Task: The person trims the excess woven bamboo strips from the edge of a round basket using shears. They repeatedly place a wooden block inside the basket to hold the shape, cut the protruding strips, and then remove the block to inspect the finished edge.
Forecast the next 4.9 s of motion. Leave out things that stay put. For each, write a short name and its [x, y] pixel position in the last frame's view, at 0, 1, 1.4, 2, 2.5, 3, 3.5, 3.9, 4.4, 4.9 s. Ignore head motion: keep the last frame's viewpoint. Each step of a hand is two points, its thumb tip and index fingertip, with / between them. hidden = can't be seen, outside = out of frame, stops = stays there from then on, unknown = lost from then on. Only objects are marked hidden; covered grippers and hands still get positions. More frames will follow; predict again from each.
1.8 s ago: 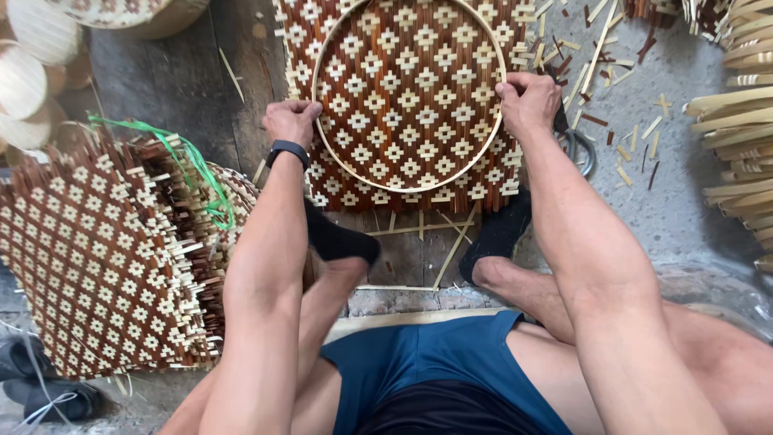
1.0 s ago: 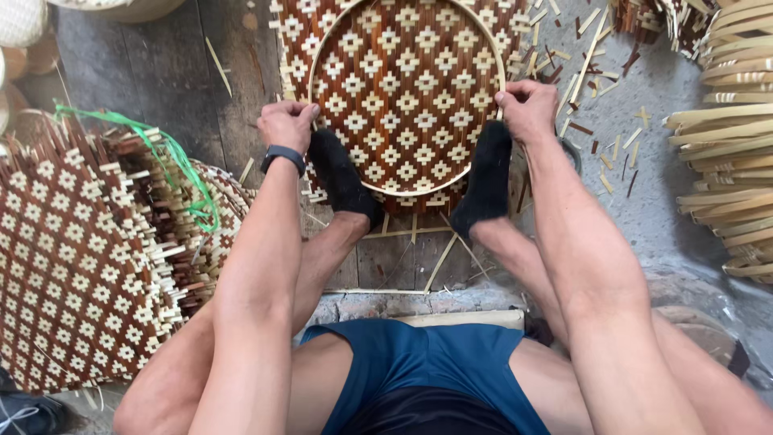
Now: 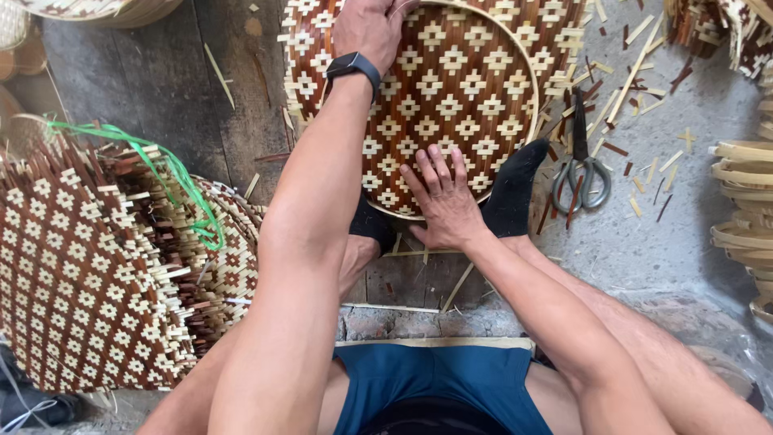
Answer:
brown and cream woven bamboo mat: [431, 106] [433, 112] [428, 114] [424, 112] [419, 115] [418, 122] [420, 118] [419, 119] [427, 122] [430, 127]
left hand: [408, 1]/[396, 1] [413, 10]/[406, 10] [420, 6]/[417, 1] outside/[412, 9] outside/[405, 12] outside/[403, 8] outside [352, 44]/[344, 47] [342, 63]/[327, 57] [327, 87]/[330, 107]
right hand: [410, 218]/[406, 164] [383, 211]/[388, 184] [445, 10]/[446, 3] [477, 13]/[470, 7] [495, 36]/[493, 53] [499, 33]/[488, 65] outside/[415, 9] [367, 5]/[410, 7] [353, 39]/[362, 19] [331, 54]/[367, 42]

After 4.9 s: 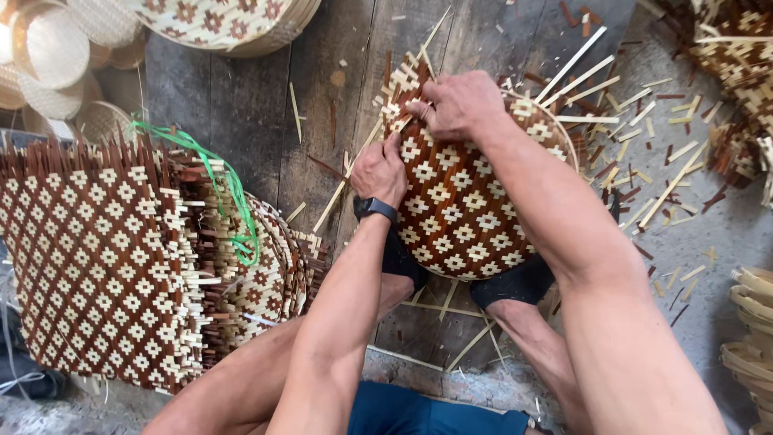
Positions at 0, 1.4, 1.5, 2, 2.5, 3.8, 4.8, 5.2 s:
round bamboo hoop: [483, 185] [481, 176] [476, 184] [449, 203] [488, 165] hidden hidden hidden
brown and cream woven bamboo mat: [478, 185] [477, 176] [475, 183] [449, 197] [486, 162] [510, 193] [510, 190] [498, 187]
metal shears: [614, 215] [614, 215] [614, 215] [614, 215] [614, 215] [614, 215] [614, 215] [601, 235]
left hand: [393, 135]/[389, 151] [378, 152]/[380, 168] [377, 156]/[378, 170] [358, 204]/[348, 199] [386, 160]/[379, 155] [444, 208]/[466, 190] [495, 237]/[495, 193] [554, 192]/[501, 152]
right hand: [407, 110]/[437, 101] [384, 134]/[436, 119] [382, 137]/[431, 121] [620, 303]/[638, 290] [602, 257]/[613, 242] [573, 207]/[613, 167] [647, 217]/[654, 214] [599, 277]/[616, 265]

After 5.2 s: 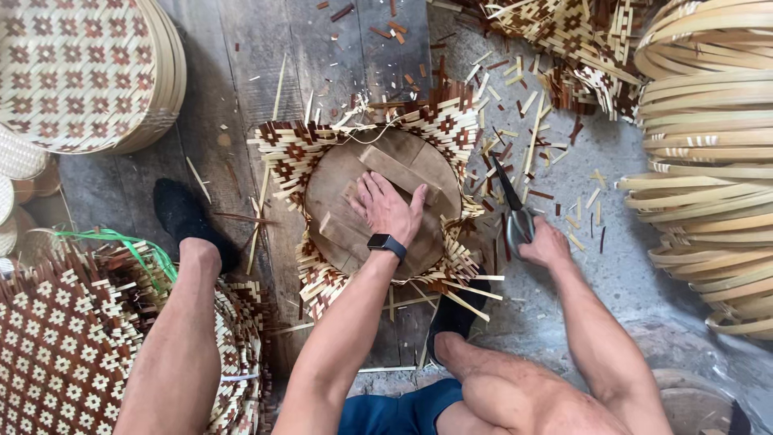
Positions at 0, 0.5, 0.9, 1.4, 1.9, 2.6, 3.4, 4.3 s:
metal shears: [516, 210] [492, 208] [493, 199] [489, 215] [486, 187] [462, 169] [470, 170] [448, 166]
left hand: [422, 189]/[371, 173] [423, 190]/[371, 172] [383, 241]/[321, 232] [369, 241]/[321, 212] [369, 241]/[322, 209] [370, 241]/[326, 204] [353, 244]/[323, 193] [418, 251]/[405, 199]
right hand: [524, 246]/[534, 231] [492, 224]/[508, 225] [491, 210]/[504, 214] [485, 222]/[501, 224] [486, 199]/[508, 199] [480, 188]/[495, 158] [481, 190]/[486, 164] [464, 168]/[484, 174]

